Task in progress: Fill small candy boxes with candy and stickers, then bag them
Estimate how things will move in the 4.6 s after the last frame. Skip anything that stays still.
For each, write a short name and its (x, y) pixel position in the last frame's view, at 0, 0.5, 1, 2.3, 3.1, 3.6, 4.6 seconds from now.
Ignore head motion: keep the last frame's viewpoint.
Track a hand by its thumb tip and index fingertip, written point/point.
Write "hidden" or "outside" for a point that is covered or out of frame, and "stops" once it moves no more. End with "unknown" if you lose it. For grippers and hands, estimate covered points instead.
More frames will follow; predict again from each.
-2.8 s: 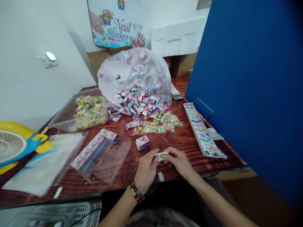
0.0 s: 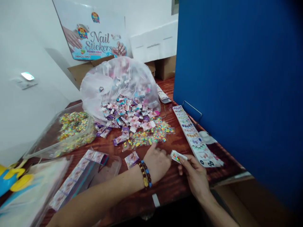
folded sticker with candy packet: (178, 156) (172, 163) (159, 172) (153, 179) hidden hidden hidden
small blue candy box: (154, 140) (163, 167) (149, 178) (148, 188) (146, 187) (149, 200) (154, 215)
left hand: (166, 159)/(165, 161) (158, 176)/(158, 162) (146, 188)/(147, 175) (144, 196)/(144, 182) (147, 196)/(145, 182) (150, 206)/(148, 188) (154, 217)/(146, 200)
right hand: (180, 157)/(178, 158) (173, 162)/(173, 163) (160, 169)/(162, 172) (152, 182)/(153, 186) (151, 188)/(145, 185) (153, 190)/(149, 188) (153, 203)/(152, 205)

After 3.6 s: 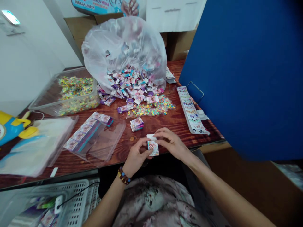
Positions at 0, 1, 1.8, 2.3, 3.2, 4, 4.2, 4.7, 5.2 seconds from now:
small blue candy box: (153, 147) (157, 153) (160, 156) (160, 157) (156, 149) (140, 133) (140, 133) (141, 133) hidden
nail sticker strip: hidden hidden hidden hidden hidden (192, 117) (192, 117) (193, 120) (186, 120)
left hand: (154, 150)/(152, 141) (157, 155)/(151, 146) (160, 157)/(156, 146) (160, 158)/(159, 147) (157, 152)/(154, 141) (140, 138)/(138, 134) (140, 139)/(139, 133) (141, 138)/(139, 134) (163, 131)/(160, 120)
right hand: (157, 141)/(154, 139) (159, 145)/(157, 147) (162, 149)/(155, 147) (163, 152)/(159, 149) (159, 144)/(157, 144) (188, 106)/(184, 103) (188, 106)/(185, 104) (189, 106)/(185, 107) (197, 97)/(198, 103)

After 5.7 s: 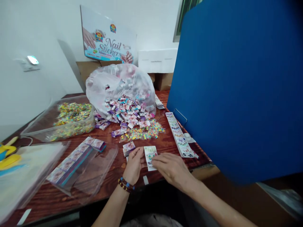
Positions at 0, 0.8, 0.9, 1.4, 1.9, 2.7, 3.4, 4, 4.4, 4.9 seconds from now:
nail sticker strip: (151, 158) (154, 161) (153, 161) (151, 164) (151, 164) (151, 160) (160, 154) (164, 136) (153, 152) (151, 156)
clear packet of colorful candy: hidden hidden hidden hidden (157, 144) (152, 160) (161, 154) (164, 135) (153, 153) hidden
small pink candy box: (144, 124) (144, 124) (144, 124) (144, 124) (144, 124) (144, 124) (146, 123) (148, 138) (145, 156) (147, 161)
left hand: (146, 148)/(148, 150) (151, 159)/(153, 157) (151, 160)/(153, 156) (152, 161)/(149, 160) (152, 160)/(149, 159) (153, 157)/(151, 156) (148, 129)/(149, 125) (148, 143)/(149, 135) (142, 164)/(143, 155) (142, 169)/(143, 162)
right hand: (156, 167)/(150, 166) (155, 158)/(155, 159) (154, 159)/(155, 158) (159, 138)/(158, 141) (159, 145)/(160, 146) (155, 159)/(153, 156) (163, 151)/(164, 154) (167, 135)/(167, 137) (154, 150)/(156, 153) (152, 155)/(153, 157)

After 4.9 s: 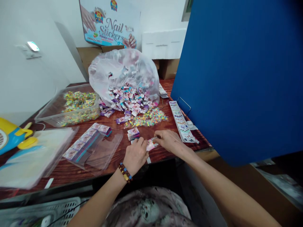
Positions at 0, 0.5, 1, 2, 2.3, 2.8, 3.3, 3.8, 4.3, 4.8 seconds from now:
small pink candy box: (150, 145) (150, 147) (149, 149) (150, 152) (149, 154) (150, 158) (149, 161) (149, 163) stops
left hand: (146, 151)/(147, 144) (147, 153)/(147, 146) (147, 154)/(148, 148) (150, 152)/(149, 145) (149, 154)/(148, 148) (151, 157)/(149, 150) (149, 161)/(145, 153) (148, 162)/(145, 152) (151, 164)/(150, 154) (150, 163)/(149, 153)
right hand: (155, 139)/(156, 141) (153, 144)/(153, 144) (152, 146)/(152, 147) (153, 147)/(149, 146) (152, 150)/(150, 145) (153, 151)/(149, 148) (150, 152)/(147, 152) (150, 154)/(145, 157) (153, 154)/(148, 158) (153, 160)/(149, 158)

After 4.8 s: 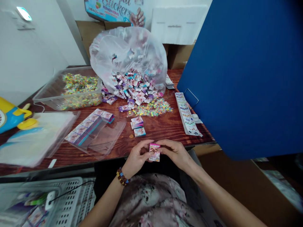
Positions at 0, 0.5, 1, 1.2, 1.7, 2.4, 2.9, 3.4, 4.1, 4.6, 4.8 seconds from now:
small pink candy box: (154, 153) (154, 153) (140, 131) stops
nail sticker strip: hidden hidden hidden hidden (189, 123) (178, 126) (157, 138) (159, 142) (156, 143) (156, 139) (154, 140)
left hand: (155, 152)/(154, 142) (155, 152)/(154, 145) (138, 136)/(137, 129) (139, 135)/(134, 125) (136, 135)/(130, 128) (150, 135)/(149, 130) (152, 127)/(154, 129) (158, 139)/(160, 138) (154, 139)/(154, 139) (153, 136)/(152, 132) (154, 137)/(152, 138)
right hand: (158, 148)/(154, 147) (158, 149)/(155, 148) (146, 130)/(146, 131) (169, 118)/(166, 118) (184, 112)/(181, 110) (182, 112)/(186, 113) (162, 143)/(157, 142) (159, 131)/(160, 134) (159, 136)/(159, 141) (157, 137)/(160, 141) (154, 134)/(157, 138)

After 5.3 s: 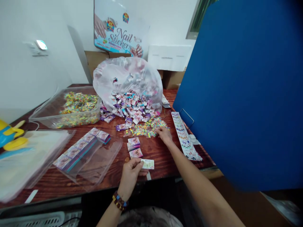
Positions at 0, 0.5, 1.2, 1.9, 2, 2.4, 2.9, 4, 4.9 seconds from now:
nail sticker strip: (148, 164) (150, 160) (148, 160) (157, 151) (159, 152) (161, 152) (170, 156) (159, 165) (156, 165)
clear packet of colorful candy: hidden (153, 155) (148, 159) (158, 151) (159, 152) (162, 151) (171, 156) hidden hidden
small purple candy box: (126, 125) (126, 125) (126, 125) (129, 123) (129, 123) (131, 122) (160, 166) (155, 169) (153, 170)
left hand: (146, 161)/(144, 162) (149, 157)/(147, 159) (147, 155)/(146, 158) (132, 123)/(126, 119) (132, 125)/(127, 119) (131, 125)/(132, 121) (153, 172)/(157, 167) (149, 175)/(154, 163) (150, 175)/(152, 164)
right hand: (155, 130)/(157, 133) (154, 154)/(157, 157) (151, 157)/(149, 152) (159, 148)/(159, 153) (160, 150)/(160, 155) (162, 150)/(161, 153) (170, 155)/(170, 158) (157, 165)/(159, 167) (156, 164)/(157, 167)

